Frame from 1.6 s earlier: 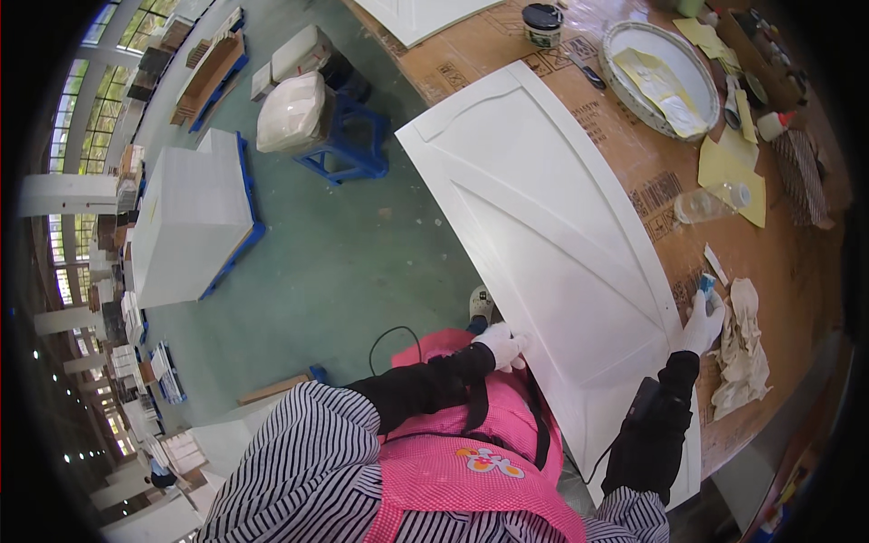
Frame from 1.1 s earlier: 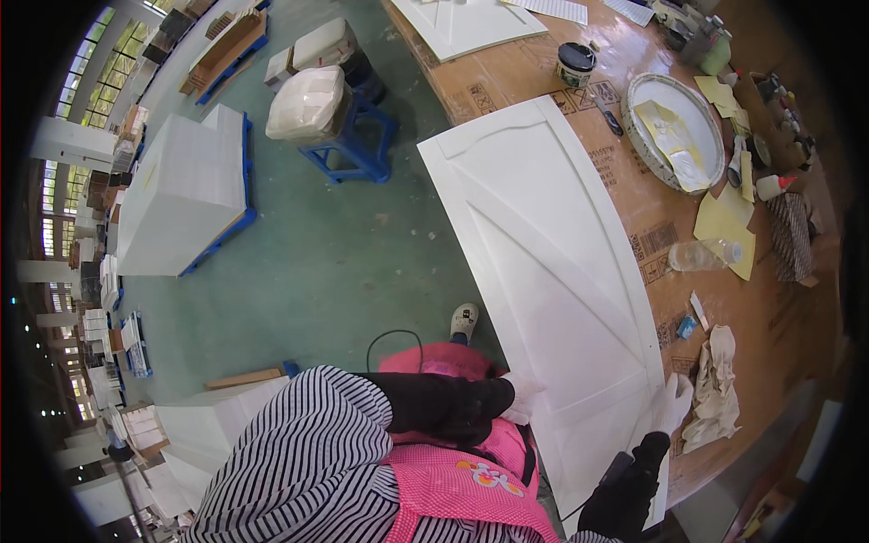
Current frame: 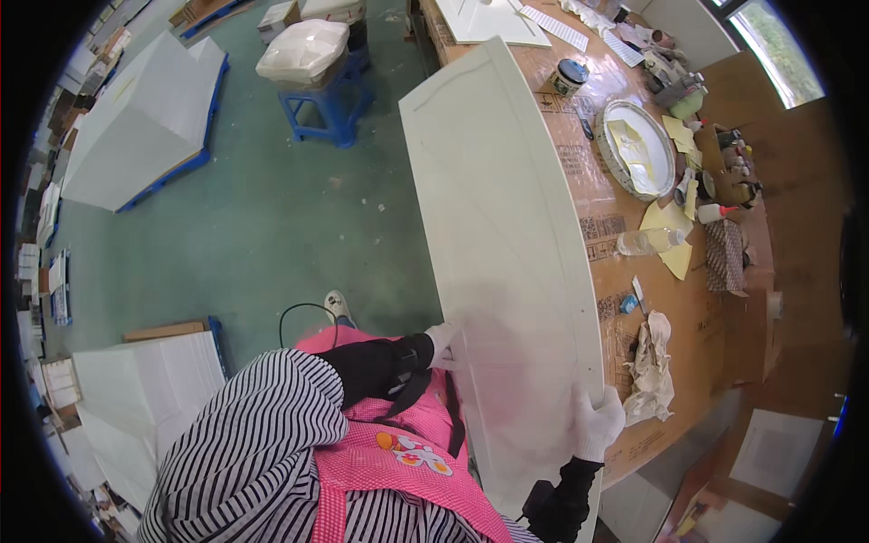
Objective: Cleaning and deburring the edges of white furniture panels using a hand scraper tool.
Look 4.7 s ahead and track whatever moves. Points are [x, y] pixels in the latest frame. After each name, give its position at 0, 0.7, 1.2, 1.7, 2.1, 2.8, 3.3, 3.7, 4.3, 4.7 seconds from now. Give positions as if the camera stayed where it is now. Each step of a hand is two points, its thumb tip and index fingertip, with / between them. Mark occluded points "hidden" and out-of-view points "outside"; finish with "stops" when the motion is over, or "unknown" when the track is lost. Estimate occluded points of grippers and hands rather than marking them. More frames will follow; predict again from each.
white cabinet door panel: [516, 299] [224, 38] outside outside outside outside [171, 22] [176, 54] [156, 81] [164, 84]
left hand: [461, 319]/[467, 329] [198, 104]/[209, 101] [143, 17]/[138, 21] outside outside outside [178, 26]/[180, 26] [164, 74]/[169, 75] [148, 86]/[148, 91] [177, 71]/[177, 77]
right hand: [581, 386]/[591, 394] [291, 124]/[305, 111] outside outside outside outside outside [215, 6]/[222, 7] [183, 38]/[192, 37] [202, 50]/[211, 49]

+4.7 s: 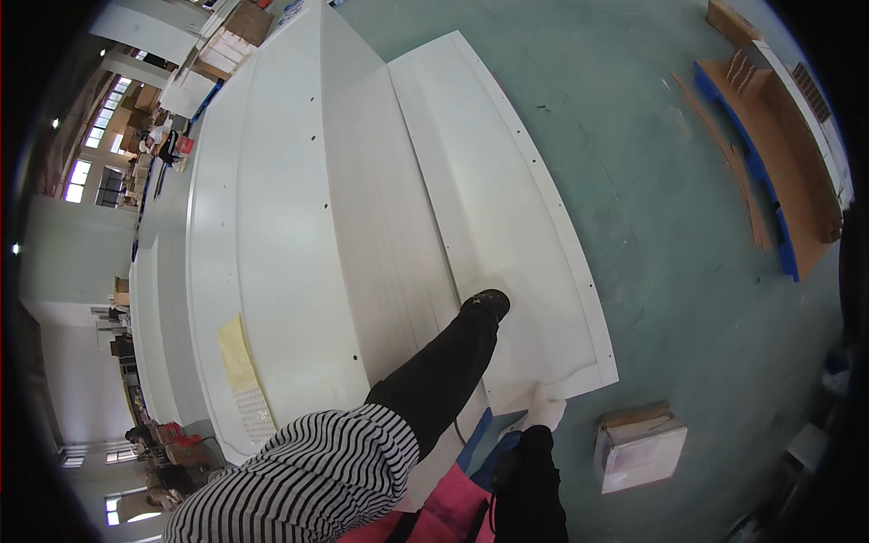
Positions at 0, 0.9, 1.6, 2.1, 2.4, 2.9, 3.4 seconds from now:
white cabinet door panel: [500, 217] [491, 236] [531, 281] [516, 284] stops
left hand: [505, 287]/[498, 283] [574, 364]/[589, 347] [593, 429]/[590, 408] [384, 526]/[380, 514] [351, 518]/[351, 506] [298, 471]/[300, 461] [315, 497]/[320, 489]
right hand: [539, 380]/[549, 391] [496, 377]/[523, 381] [519, 524]/[523, 524] outside outside [387, 534]/[393, 533] outside

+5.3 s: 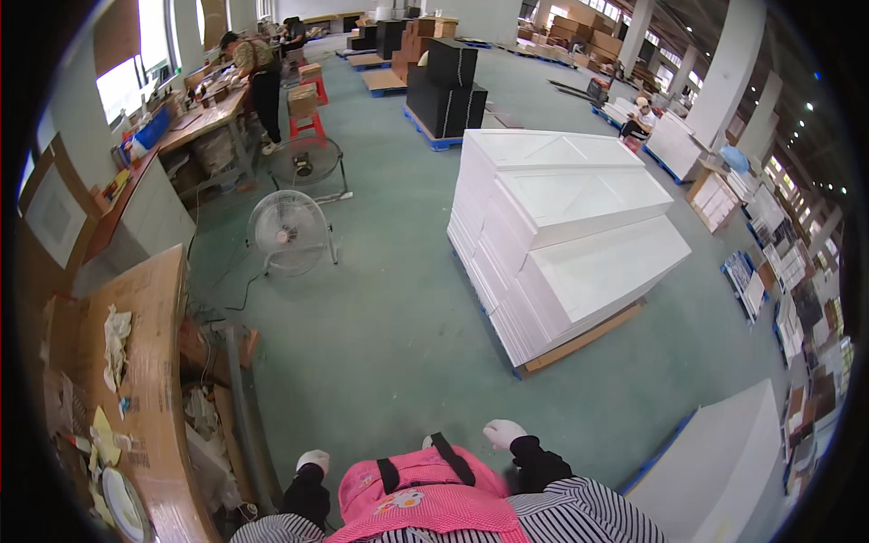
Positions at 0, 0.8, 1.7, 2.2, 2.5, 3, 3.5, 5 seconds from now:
white cabinet door panel: [614, 263] [614, 263] [625, 253] [618, 262] [599, 272] [527, 321] [436, 339] [187, 401]
left hand: [323, 462]/[322, 463] [502, 226]/[485, 228] [541, 303]/[514, 300] [517, 317]/[490, 316] [491, 324]/[462, 323] [374, 362]/[353, 366] [245, 348]/[249, 351] [196, 535]/outside
right hand: [483, 432]/[486, 436] [506, 358]/[508, 363] [592, 317]/[596, 331] [613, 311]/[620, 322] [589, 325]/[593, 334] [568, 348]/[556, 350] [517, 324]/[485, 332] [158, 336]/[164, 333]

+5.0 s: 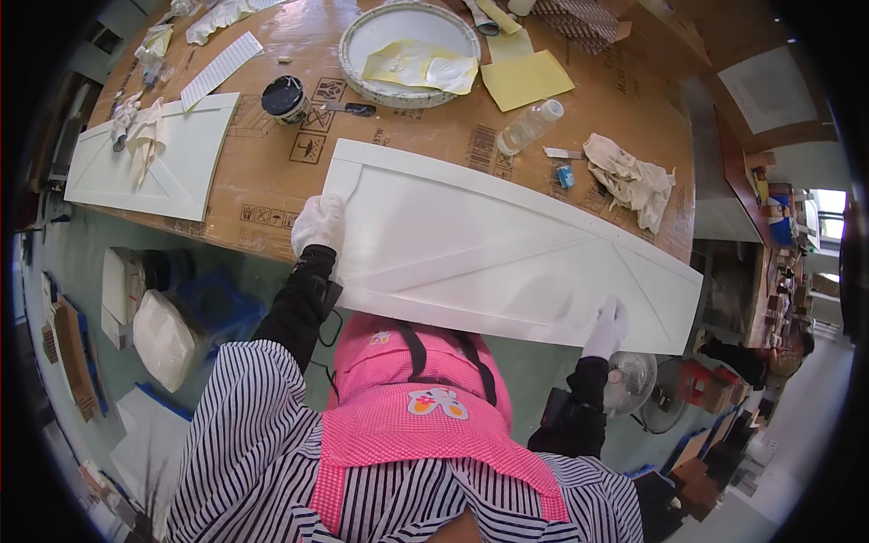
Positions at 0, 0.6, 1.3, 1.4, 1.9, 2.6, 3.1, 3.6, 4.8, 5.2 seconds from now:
white cabinet door panel: [523, 258] [518, 261] [506, 271] stops
thin metal scraper blade: [576, 155] [525, 173] [461, 199] [507, 206] [570, 228] [615, 256] [588, 238] [644, 278] [623, 251] hidden
left hand: [337, 196]/[323, 203] [330, 205]/[316, 213] [345, 183]/[339, 141] stops
right hand: [610, 300]/[608, 300] [553, 134]/[560, 140] [471, 219]/[485, 199] [499, 219]/[515, 199] [555, 226]/[576, 213] [599, 261]/[610, 245] [587, 239]/[590, 237] [637, 277]/[640, 278] [610, 247]/[610, 244] [430, 198]/[433, 171]

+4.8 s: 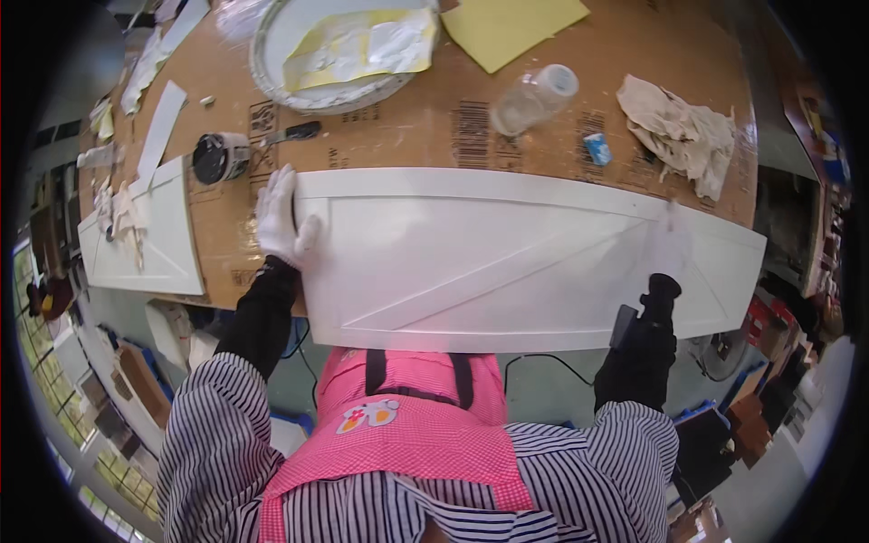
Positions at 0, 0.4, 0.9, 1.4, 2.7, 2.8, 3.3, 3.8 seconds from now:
thin metal scraper blade: [671, 210] hidden hidden hidden hidden hidden [328, 221] hidden
left hand: [307, 221]/[286, 178] [318, 216]/[296, 173] [320, 216]/[294, 174] [302, 236]/[285, 198] [286, 222]/[283, 198] stops
right hand: [655, 211]/[655, 203] [417, 201]/[410, 169] [363, 179]/[356, 151] [325, 195]/[300, 179] [345, 272]/[315, 263] [364, 319]/[335, 322] [362, 239]/[321, 218] [346, 263]/[318, 260]

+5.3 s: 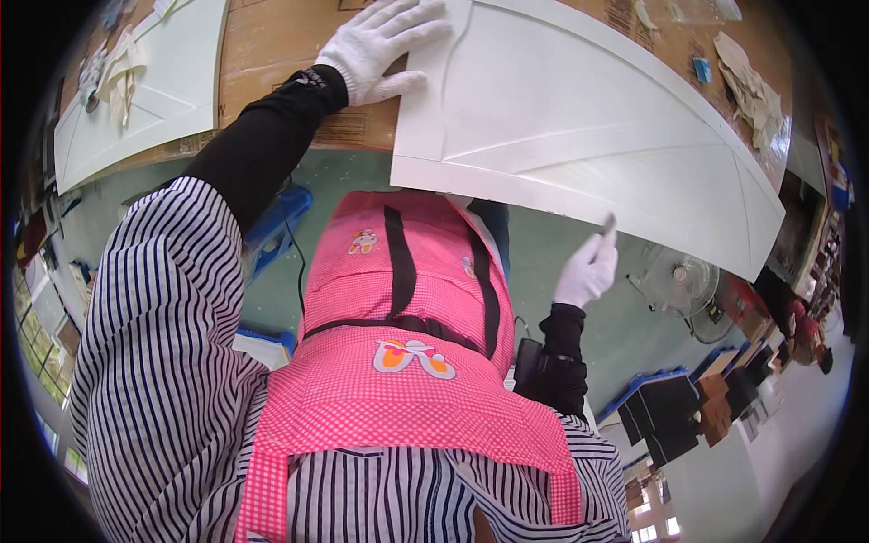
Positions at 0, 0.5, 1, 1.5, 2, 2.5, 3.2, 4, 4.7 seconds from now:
white cabinet door panel: [611, 129] [611, 129] [611, 129] [611, 129] [611, 129] [614, 118] [624, 132] [624, 134] [618, 147]
thin metal scraper blade: [608, 225] [583, 218] [620, 236] [615, 227] [614, 230] [621, 231] [681, 260] [648, 236] [529, 186]
left hand: [416, 80]/[442, 22] [408, 69]/[437, 20] [425, 88]/[435, 33] [411, 208]/[438, 173] [414, 208]/[440, 187] [387, 178]/[402, 169] [380, 130]/[389, 130] [377, 128]/[395, 153] [395, 133]/[402, 141]
right hand: [598, 235]/[617, 217] [575, 233]/[590, 214] [611, 245]/[627, 234] [609, 241]/[621, 229] [607, 242]/[623, 227] [607, 242]/[627, 222] [671, 269]/[665, 265] [656, 250]/[642, 252] [574, 152]/[558, 154]

